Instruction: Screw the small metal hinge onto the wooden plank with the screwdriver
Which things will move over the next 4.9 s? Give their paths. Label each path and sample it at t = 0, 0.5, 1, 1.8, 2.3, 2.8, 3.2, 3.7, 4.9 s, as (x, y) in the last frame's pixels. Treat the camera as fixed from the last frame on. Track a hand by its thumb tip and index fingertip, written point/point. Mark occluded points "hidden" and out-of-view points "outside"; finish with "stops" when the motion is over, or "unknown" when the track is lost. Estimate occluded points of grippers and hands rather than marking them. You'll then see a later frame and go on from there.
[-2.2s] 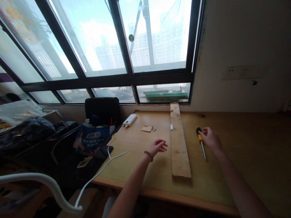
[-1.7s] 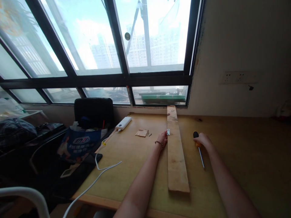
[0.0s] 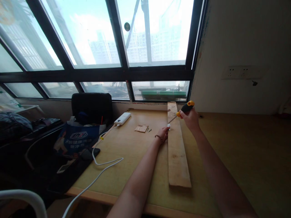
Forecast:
right hand: (180, 110)/(185, 109) (178, 111)/(184, 111) (176, 113)/(182, 111) (176, 112)/(180, 112) (175, 113)/(179, 112) (174, 113)/(181, 112) (175, 115)/(181, 111) (176, 115)/(181, 112) (176, 113)/(183, 112)

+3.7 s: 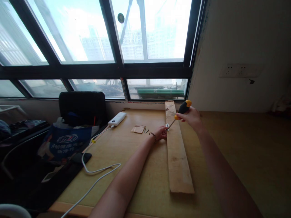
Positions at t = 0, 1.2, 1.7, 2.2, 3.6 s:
black and yellow screwdriver: (179, 114) (181, 114) (180, 114) (179, 114) (192, 130)
right hand: (176, 115)/(181, 112) (176, 113)/(184, 111) (177, 114)/(182, 112) (177, 115)/(181, 111) (190, 124)/(193, 124)

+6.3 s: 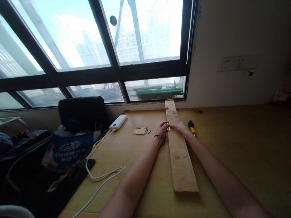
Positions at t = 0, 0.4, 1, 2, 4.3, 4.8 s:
small dark screw: (168, 124) (168, 124) (162, 124) hidden hidden (150, 131)
left hand: (169, 125)/(168, 123) (169, 124)/(169, 123) (162, 124)/(160, 124) (170, 128)/(168, 128) (150, 130)/(149, 129) (162, 130)/(163, 128)

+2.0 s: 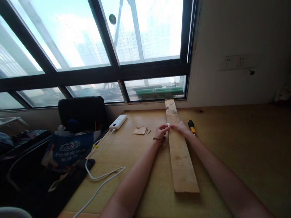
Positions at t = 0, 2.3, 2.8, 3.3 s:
left hand: (170, 128)/(169, 127) (150, 130)/(149, 129) (162, 130)/(164, 128) (162, 131)/(165, 128)

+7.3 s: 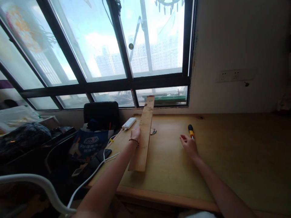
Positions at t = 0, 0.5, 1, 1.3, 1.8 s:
black and yellow screwdriver: (191, 133) (191, 133) (191, 133) (174, 137) (161, 133)
right hand: (180, 137)/(179, 136) (192, 138)/(194, 138) (191, 140)/(192, 142) (183, 142)/(183, 144) (185, 135)/(183, 137)

